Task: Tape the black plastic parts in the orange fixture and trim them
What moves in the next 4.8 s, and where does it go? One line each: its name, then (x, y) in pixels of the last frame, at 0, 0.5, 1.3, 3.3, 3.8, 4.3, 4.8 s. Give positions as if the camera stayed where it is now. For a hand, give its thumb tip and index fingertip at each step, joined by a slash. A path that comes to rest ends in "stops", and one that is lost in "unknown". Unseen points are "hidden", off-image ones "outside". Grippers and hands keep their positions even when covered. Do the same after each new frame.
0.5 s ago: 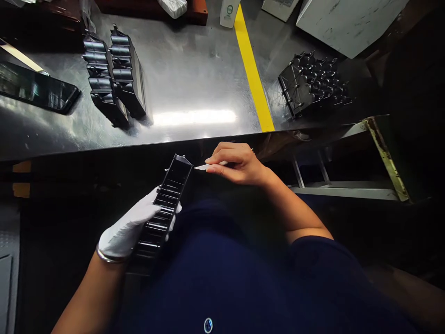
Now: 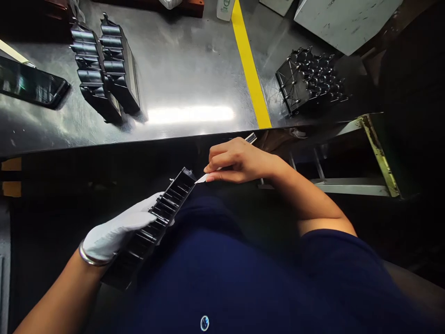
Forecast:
black ribbed plastic housing: (154, 225) (157, 221) (171, 211) (174, 201) (176, 204) stops
slim metal trimming knife: (226, 160) (210, 160) (217, 167) (226, 175) (221, 188) (215, 180) (216, 181)
left hand: (156, 213)/(176, 201) (159, 202)/(180, 210) (178, 201)/(184, 194) (171, 207)/(166, 188) (172, 211)/(174, 196) (176, 209)/(179, 191) (174, 206)/(179, 190)
right hand: (208, 181)/(209, 177) (194, 162)/(192, 162) (188, 170)/(202, 180) (202, 184)/(215, 189) (206, 205)/(231, 197) (194, 223)/(212, 194) (197, 218)/(219, 195)

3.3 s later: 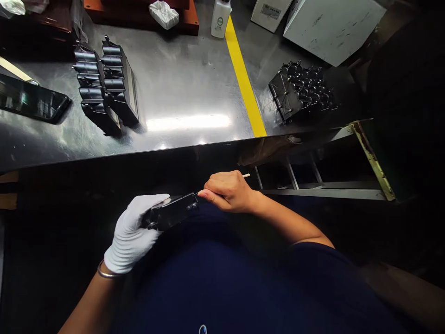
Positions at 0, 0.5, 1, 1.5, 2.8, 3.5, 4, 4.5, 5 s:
black ribbed plastic housing: (172, 212) (173, 216) (175, 217) (174, 216) (167, 192) (169, 192) (167, 195) (165, 191) (167, 190)
slim metal trimming knife: (222, 185) (218, 198) (212, 190) (213, 191) (203, 184) (210, 186) (213, 194) (210, 194) (213, 189)
left hand: (169, 218)/(164, 199) (169, 223)/(171, 208) (173, 221)/(177, 201) (172, 218)/(177, 200) (165, 190)/(173, 177) (167, 192)/(174, 180) (170, 205)/(172, 187) (169, 197)/(175, 184) (170, 192)/(178, 186)
right hand: (199, 195)/(212, 198) (202, 217)/(228, 207) (192, 236)/(209, 205) (194, 230)/(216, 205) (191, 184)/(192, 184) (198, 186)/(198, 188) (199, 188)/(199, 197) (191, 224)/(207, 205) (191, 213)/(208, 202)

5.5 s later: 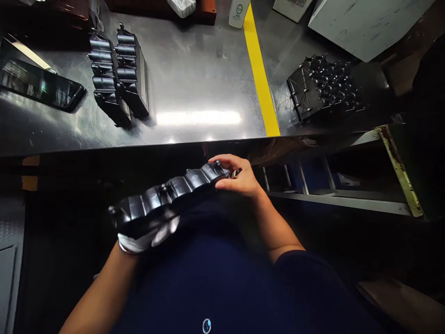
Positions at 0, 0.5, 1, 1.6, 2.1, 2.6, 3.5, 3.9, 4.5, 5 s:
black ribbed plastic housing: (169, 195) (159, 181) (162, 188) (167, 188) (178, 194) (180, 200) (163, 186) (166, 189) (164, 189) (166, 198)
slim metal trimming knife: (235, 173) (215, 177) (229, 170) (217, 188) (225, 172) (227, 175) (208, 191) (213, 188) (216, 188) (224, 167)
right hand: (213, 187)/(209, 162) (199, 177)/(198, 182) (212, 172)/(212, 173) (193, 212)/(208, 195) (207, 179)/(211, 183) (206, 191)/(221, 192) (192, 183)/(189, 193) (201, 188)/(191, 187) (201, 189)/(195, 187) (211, 169)/(203, 170)

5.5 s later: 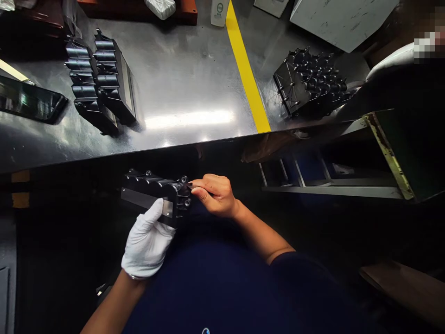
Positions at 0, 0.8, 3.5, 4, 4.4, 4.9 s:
black ribbed plastic housing: (158, 196) (157, 196) hidden (173, 200) (174, 201) (177, 204)
slim metal trimming knife: (207, 188) (208, 190) (225, 201) (226, 189) (226, 188) (221, 197)
right hand: (192, 193)/(184, 191) (196, 181)/(190, 180) (200, 221)/(211, 217) (201, 234)/(214, 206) (199, 230)/(216, 205) (200, 231)/(189, 213)

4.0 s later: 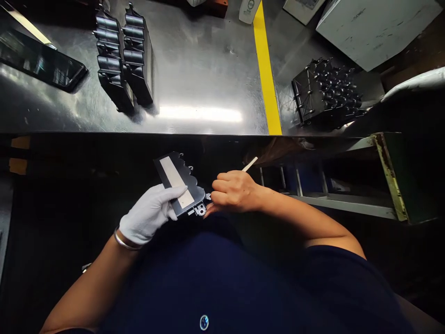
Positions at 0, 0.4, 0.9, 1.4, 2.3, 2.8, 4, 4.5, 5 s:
black ribbed plastic housing: (180, 185) (181, 185) (184, 189) (172, 186) (183, 218) (181, 209) (184, 211) (184, 207) (182, 207)
slim metal trimming knife: (233, 182) (234, 181) (229, 188) (211, 184) (217, 181) (211, 190) (215, 192) (214, 189) (213, 188)
left hand: (188, 187)/(190, 188) (188, 185)/(189, 191) (188, 184)/(192, 187) (164, 175)/(164, 185) (188, 195)/(179, 207) (177, 188)/(173, 197) (183, 186)/(174, 197) (178, 184)/(172, 194) (180, 183)/(172, 193)
right hand: (204, 221)/(218, 197) (203, 217)/(221, 197) (204, 217)/(196, 199) (191, 193)/(187, 178) (199, 177)/(196, 179) (196, 188)/(197, 198) (201, 200)/(207, 210) (201, 195)/(202, 203) (200, 193)/(201, 202)

